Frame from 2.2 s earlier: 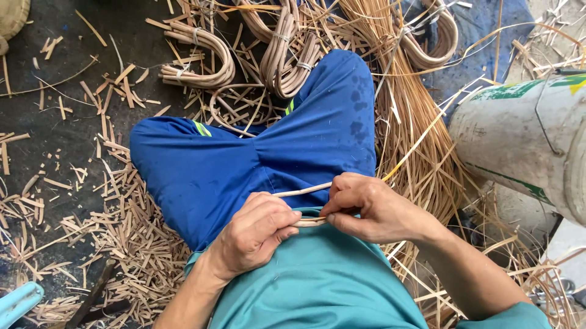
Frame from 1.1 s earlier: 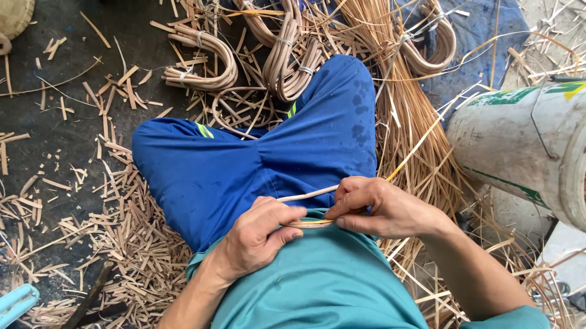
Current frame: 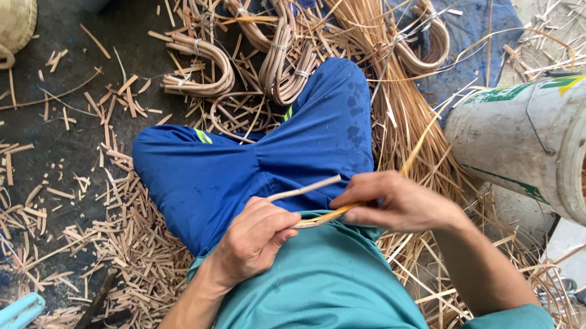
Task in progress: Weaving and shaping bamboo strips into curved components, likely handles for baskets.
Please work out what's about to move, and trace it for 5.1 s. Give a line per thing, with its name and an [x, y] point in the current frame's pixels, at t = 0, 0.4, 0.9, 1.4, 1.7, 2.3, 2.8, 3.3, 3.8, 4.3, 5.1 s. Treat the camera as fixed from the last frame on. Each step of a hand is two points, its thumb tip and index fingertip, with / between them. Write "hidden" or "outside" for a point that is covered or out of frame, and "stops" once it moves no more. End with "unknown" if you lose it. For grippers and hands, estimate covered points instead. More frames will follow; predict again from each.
U-shaped bamboo handle core: [308, 223] [305, 202] [312, 182] [304, 171] [305, 172] [293, 165] [302, 171] [309, 199] [312, 198] [304, 178] [307, 174]
thin orange binding strip: [407, 166] [433, 159] [418, 176] [412, 167] [432, 165] [392, 179] [424, 173] [371, 123] [292, 120] [297, 130] [353, 246]
left hand: [297, 231]/[294, 218] [298, 212]/[294, 199] [304, 189]/[299, 180] [295, 182]/[298, 175] [296, 182]/[299, 176] [284, 173]/[287, 168] [291, 180]/[294, 174] [307, 206]/[303, 197] [303, 204]/[308, 195] [292, 183]/[295, 179] [294, 183]/[296, 180]
right hand: [350, 216]/[337, 205] [358, 195]/[353, 189] [330, 228]/[328, 225] [332, 204]/[329, 192] [332, 199]/[308, 187] [324, 206]/[314, 184] [320, 208]/[302, 195] [304, 180]/[309, 179] [298, 183]/[308, 187] [332, 176]/[336, 176] [325, 214]/[312, 197]

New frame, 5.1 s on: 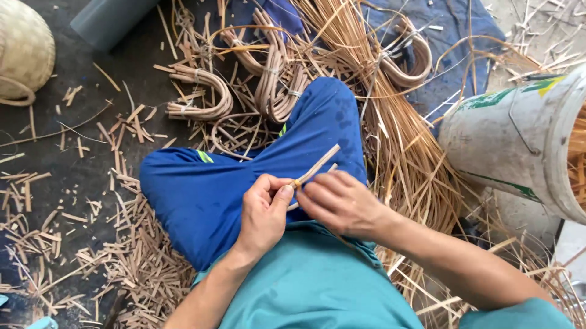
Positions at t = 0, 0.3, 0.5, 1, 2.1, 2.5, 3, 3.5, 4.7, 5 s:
U-shaped bamboo handle core: [301, 180] [295, 193] [306, 200] [303, 196] [309, 194] [307, 191] [307, 193] [304, 197] [308, 188] [309, 191]
thin orange binding strip: [348, 243] [333, 234] [352, 220] [369, 218] [412, 156] [403, 151] [361, 160] [340, 264] [340, 147] [337, 146]
left hand: [290, 189]/[292, 187] [299, 197]/[299, 195] [299, 204]/[298, 198] [300, 202]/[300, 196] [295, 202]/[299, 194] [294, 201]/[297, 194] [299, 202]/[303, 196] [301, 202]/[305, 199] [299, 195]/[302, 190] [306, 198]/[308, 196]
right hand: [318, 213]/[303, 197] [307, 204]/[303, 193] [299, 190]/[303, 185] [307, 200]/[308, 192] [381, 126]/[390, 121] [448, 131]/[446, 124] [336, 245]/[339, 245] [314, 219]/[299, 209] [379, 138]/[384, 135] [320, 214]/[312, 207]

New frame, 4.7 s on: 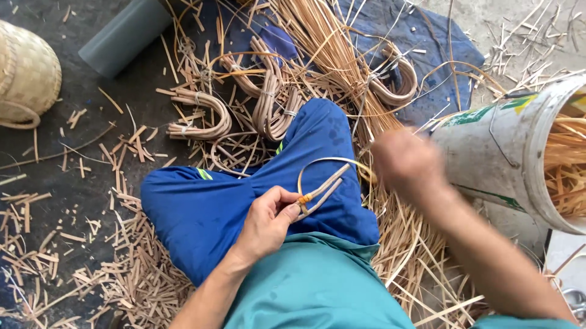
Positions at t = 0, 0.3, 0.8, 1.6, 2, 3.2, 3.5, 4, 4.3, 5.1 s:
U-shaped bamboo handle core: [308, 197] [308, 200] [309, 205] [322, 209] [325, 210] [329, 216] [328, 208] [304, 194] [292, 200] [289, 194]
thin orange binding strip: [339, 159] [335, 158] [338, 290] [355, 185] [348, 160] [347, 191] [362, 185] [309, 226] [293, 204] [318, 169]
left hand: [298, 205]/[301, 200] [306, 208]/[308, 206] [307, 211]/[308, 210] [312, 215]/[309, 209] [310, 214]/[316, 204] [319, 221]/[323, 209] [316, 213]/[320, 206] [292, 208]/[294, 202] [288, 208]/[290, 204] [277, 202]/[281, 196]
right hand: [376, 152]/[380, 149] [318, 222]/[311, 215] [323, 227]/[313, 217] [317, 198]/[319, 195] [328, 187]/[331, 192] [316, 200]/[326, 205] [379, 157]/[393, 154] [326, 196]/[321, 183] [303, 221]/[292, 211] [328, 154]/[328, 146]

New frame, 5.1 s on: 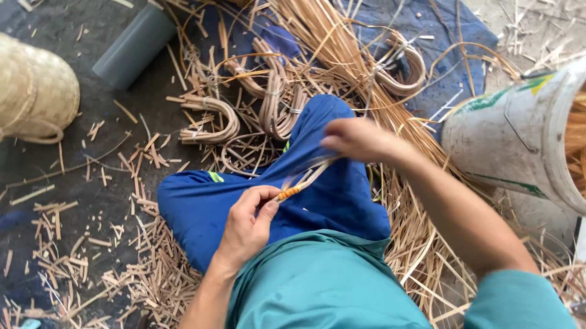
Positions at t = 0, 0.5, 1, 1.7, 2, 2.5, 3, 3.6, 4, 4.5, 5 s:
U-shaped bamboo handle core: [287, 194] [286, 191] [289, 200] [281, 179] [290, 175] [289, 180] [301, 192] [287, 174] [289, 176] [302, 183] [294, 168]
thin orange binding strip: [316, 166] [358, 167] [300, 195] [324, 178] [353, 160] [292, 179] [325, 182] [327, 168] [340, 131] [331, 178] [337, 171]
left hand: [276, 203]/[280, 196] [282, 198]/[283, 193] [289, 206]/[287, 199] [267, 189]/[271, 182] [277, 184]/[281, 178] [283, 185]/[287, 180] [291, 198]/[287, 192] [271, 185]/[275, 178] [284, 180]/[288, 175] [292, 193]/[291, 182] [278, 181]/[281, 174]
right hand: [325, 151]/[325, 142] [298, 216]/[286, 209] [287, 193]/[288, 188] [350, 159]/[351, 152] [311, 192]/[302, 183] [291, 207]/[281, 200] [289, 178]/[291, 173] [365, 111]/[373, 105] [300, 203]/[286, 199] [289, 167]/[298, 169] [360, 122]/[364, 116]

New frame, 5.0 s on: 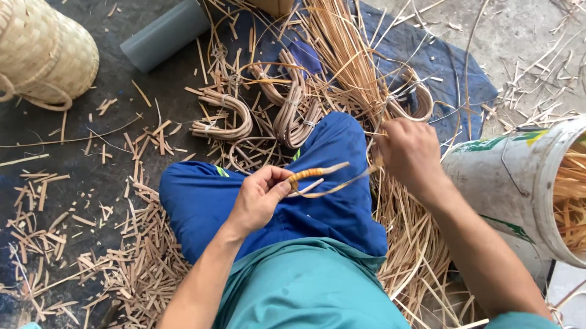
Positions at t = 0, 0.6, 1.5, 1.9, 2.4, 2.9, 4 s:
U-shaped bamboo handle core: [307, 174] [307, 186] [306, 167] [308, 174] [319, 183] [322, 173] [313, 158]
thin orange binding strip: [348, 183] [315, 187] [352, 161] [307, 153] [330, 186] [313, 139] [320, 141]
left hand: [289, 183]/[292, 177] [311, 193]/[312, 188] [288, 176]/[293, 170] [302, 180]/[307, 173] [313, 189]/[312, 180] [303, 179]/[306, 172] [299, 168]/[301, 162]
right hand: [375, 141]/[380, 136] [312, 189]/[311, 181] [374, 154]/[381, 149] [316, 195]/[303, 186] [313, 164]/[317, 168] [336, 184]/[332, 152] [322, 190]/[314, 175]

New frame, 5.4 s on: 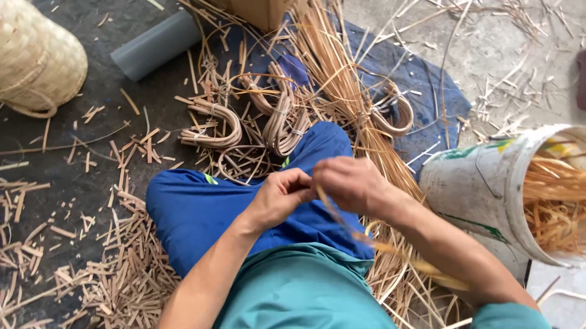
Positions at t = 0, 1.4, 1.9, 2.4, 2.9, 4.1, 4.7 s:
U-shaped bamboo handle core: [311, 185] [318, 173] [311, 170] [296, 165] [326, 174] [303, 194] [298, 174]
thin orange binding strip: [357, 233] [339, 168] [344, 160] [354, 160] [319, 193] [333, 240] [322, 214]
left hand: [314, 193]/[316, 187] [299, 178]/[301, 172] [289, 175]/[293, 170] [271, 174]/[274, 169] [309, 188]/[309, 178] [254, 197]/[270, 191] [261, 176]/[266, 171]
right hand: [321, 190]/[317, 182] [391, 181]/[371, 179] [375, 197]/[364, 177] [444, 199]/[452, 202] [321, 210]/[322, 192] [332, 217]/[320, 214] [336, 179]/[329, 183]

